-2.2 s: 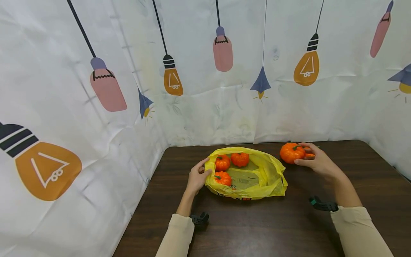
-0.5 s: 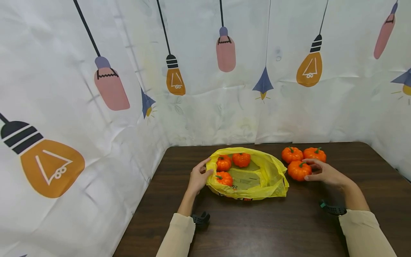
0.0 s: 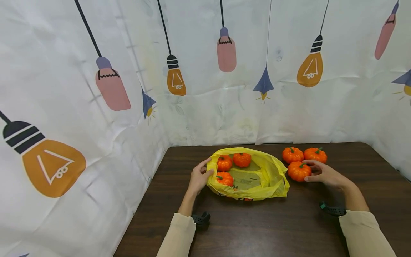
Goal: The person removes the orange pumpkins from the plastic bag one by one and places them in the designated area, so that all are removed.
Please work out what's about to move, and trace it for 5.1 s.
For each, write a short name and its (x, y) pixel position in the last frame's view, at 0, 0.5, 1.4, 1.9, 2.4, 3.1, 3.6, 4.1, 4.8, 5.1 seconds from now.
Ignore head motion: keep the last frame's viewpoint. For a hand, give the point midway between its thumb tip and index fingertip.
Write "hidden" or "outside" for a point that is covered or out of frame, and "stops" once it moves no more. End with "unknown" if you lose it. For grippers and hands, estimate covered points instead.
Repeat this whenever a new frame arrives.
small orange pumpkin: (224, 179) (224, 179) (224, 179) (224, 179) (224, 179) (224, 179) (224, 179) (225, 179) (232, 176) (236, 176)
right hand: (300, 171) (300, 171) (300, 151) (270, 154) (242, 171) (228, 181) (221, 180) (220, 179) (228, 177) (232, 176)

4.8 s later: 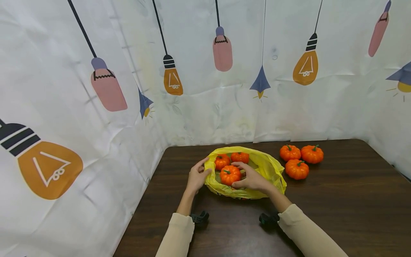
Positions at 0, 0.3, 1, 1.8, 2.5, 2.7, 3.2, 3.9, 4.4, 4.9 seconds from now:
small orange pumpkin: (230, 175) (234, 175) (245, 175) (261, 179) (279, 178) (288, 176) (308, 173) (322, 169) stops
right hand: (226, 175) (230, 174) (242, 175) (258, 180) (278, 178) (286, 177) (309, 173) (323, 169) (327, 170) (326, 170)

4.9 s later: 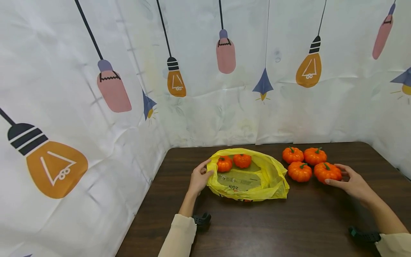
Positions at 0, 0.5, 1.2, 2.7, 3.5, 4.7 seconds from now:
right hand: (330, 172) (327, 171) (326, 171) (298, 158) (240, 170) (235, 162)

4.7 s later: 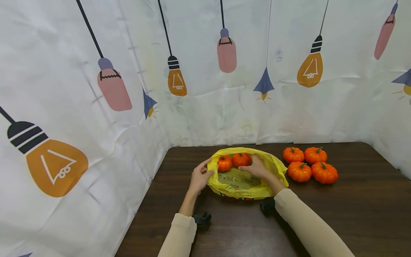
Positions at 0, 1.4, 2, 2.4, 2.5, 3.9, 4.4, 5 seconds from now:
small orange pumpkin: (241, 160) (242, 169) (247, 170) (248, 172) (249, 172) (286, 177) (300, 180) (307, 186)
right hand: (236, 162) (237, 167) (242, 171) (244, 172) (245, 173) (285, 177) (299, 179) (307, 186)

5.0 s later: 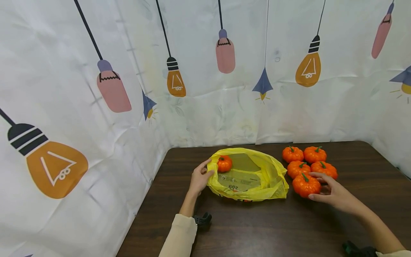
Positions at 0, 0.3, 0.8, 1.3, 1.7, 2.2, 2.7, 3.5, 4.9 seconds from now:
right hand: (306, 185) (306, 186) (307, 187) (307, 188) (307, 184) (282, 167) (238, 176) (224, 165) (224, 166)

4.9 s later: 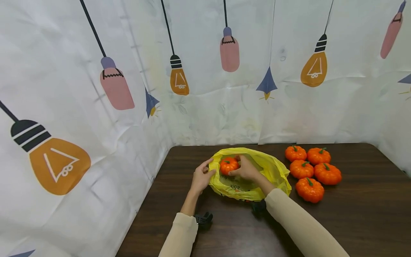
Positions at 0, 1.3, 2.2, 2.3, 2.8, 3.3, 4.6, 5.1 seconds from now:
small orange pumpkin: (229, 166) (251, 174) (282, 173) (287, 172) (307, 172) (321, 174) (339, 185) (341, 189)
right hand: (226, 166) (247, 175) (281, 173) (286, 172) (307, 173) (322, 174) (339, 185) (341, 188)

